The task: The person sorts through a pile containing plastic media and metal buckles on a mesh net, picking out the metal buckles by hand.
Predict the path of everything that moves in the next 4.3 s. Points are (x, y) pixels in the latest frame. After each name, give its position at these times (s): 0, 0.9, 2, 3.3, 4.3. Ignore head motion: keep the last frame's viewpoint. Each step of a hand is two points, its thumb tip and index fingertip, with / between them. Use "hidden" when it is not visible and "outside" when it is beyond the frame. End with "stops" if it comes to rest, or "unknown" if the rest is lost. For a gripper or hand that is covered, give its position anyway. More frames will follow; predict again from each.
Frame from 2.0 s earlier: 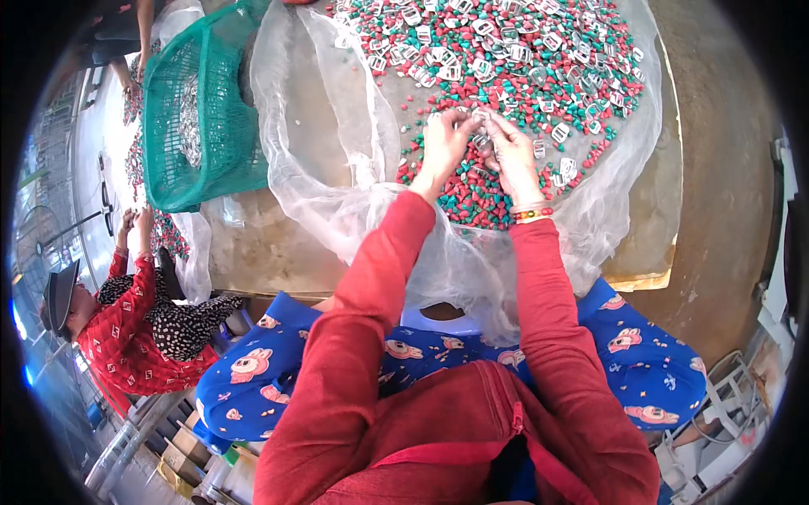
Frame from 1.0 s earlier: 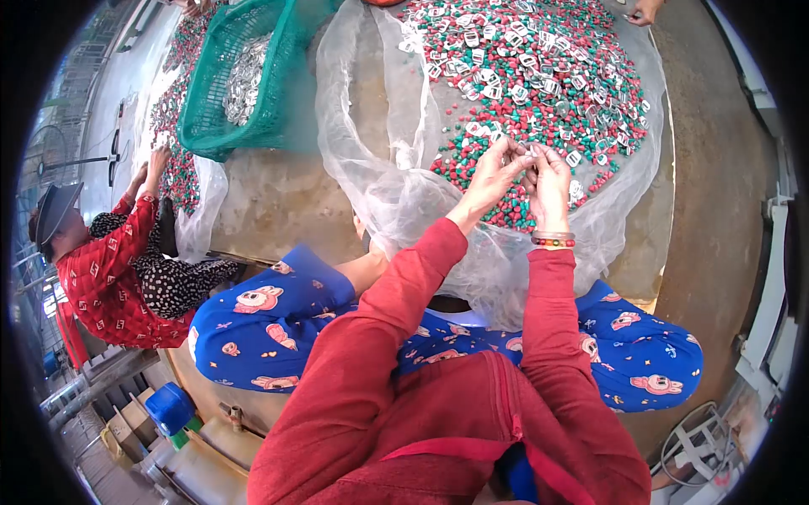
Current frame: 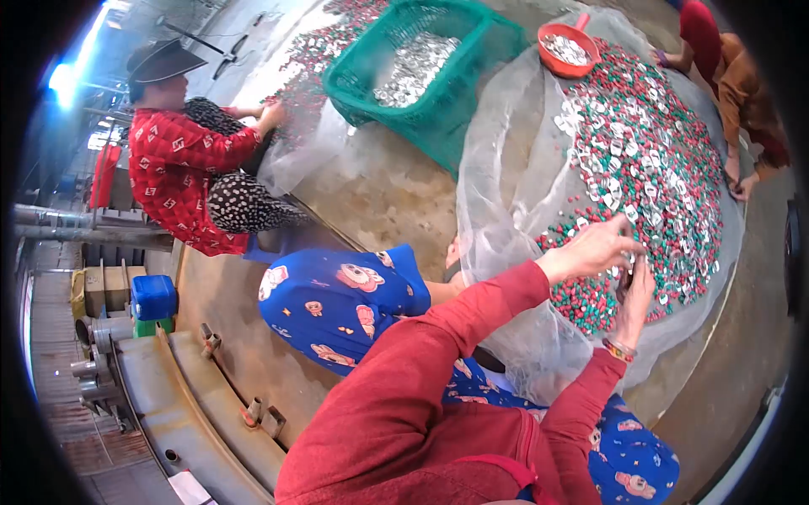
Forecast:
handful of metal buckles: (628, 266) (607, 259) (617, 286) (609, 285) (607, 279)
left hand: (627, 268)/(638, 252) (591, 272)/(594, 258) (561, 268)/(558, 256) (612, 277)/(612, 268) (602, 277)/(599, 266)
right hand: (644, 257)/(628, 265) (623, 244)/(616, 240) (621, 277)/(613, 275) (624, 271)/(612, 268) (608, 274)/(599, 271)

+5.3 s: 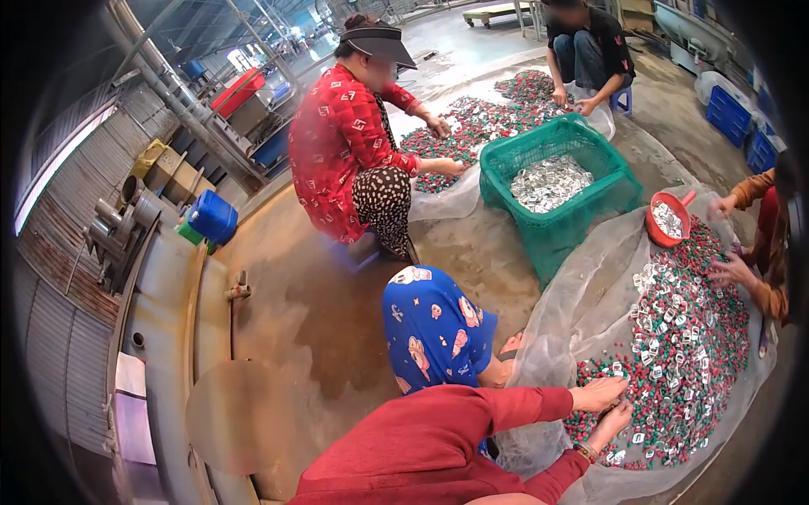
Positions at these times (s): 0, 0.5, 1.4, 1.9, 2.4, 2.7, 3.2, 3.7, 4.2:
left hand: (613, 402)/(617, 391) (614, 405)/(616, 396) (618, 403)/(620, 392) (608, 403)/(615, 392) (608, 407)/(615, 393) (611, 404)/(618, 392) (611, 422)/(616, 405) (624, 390)/(623, 383) (622, 408)/(630, 399)

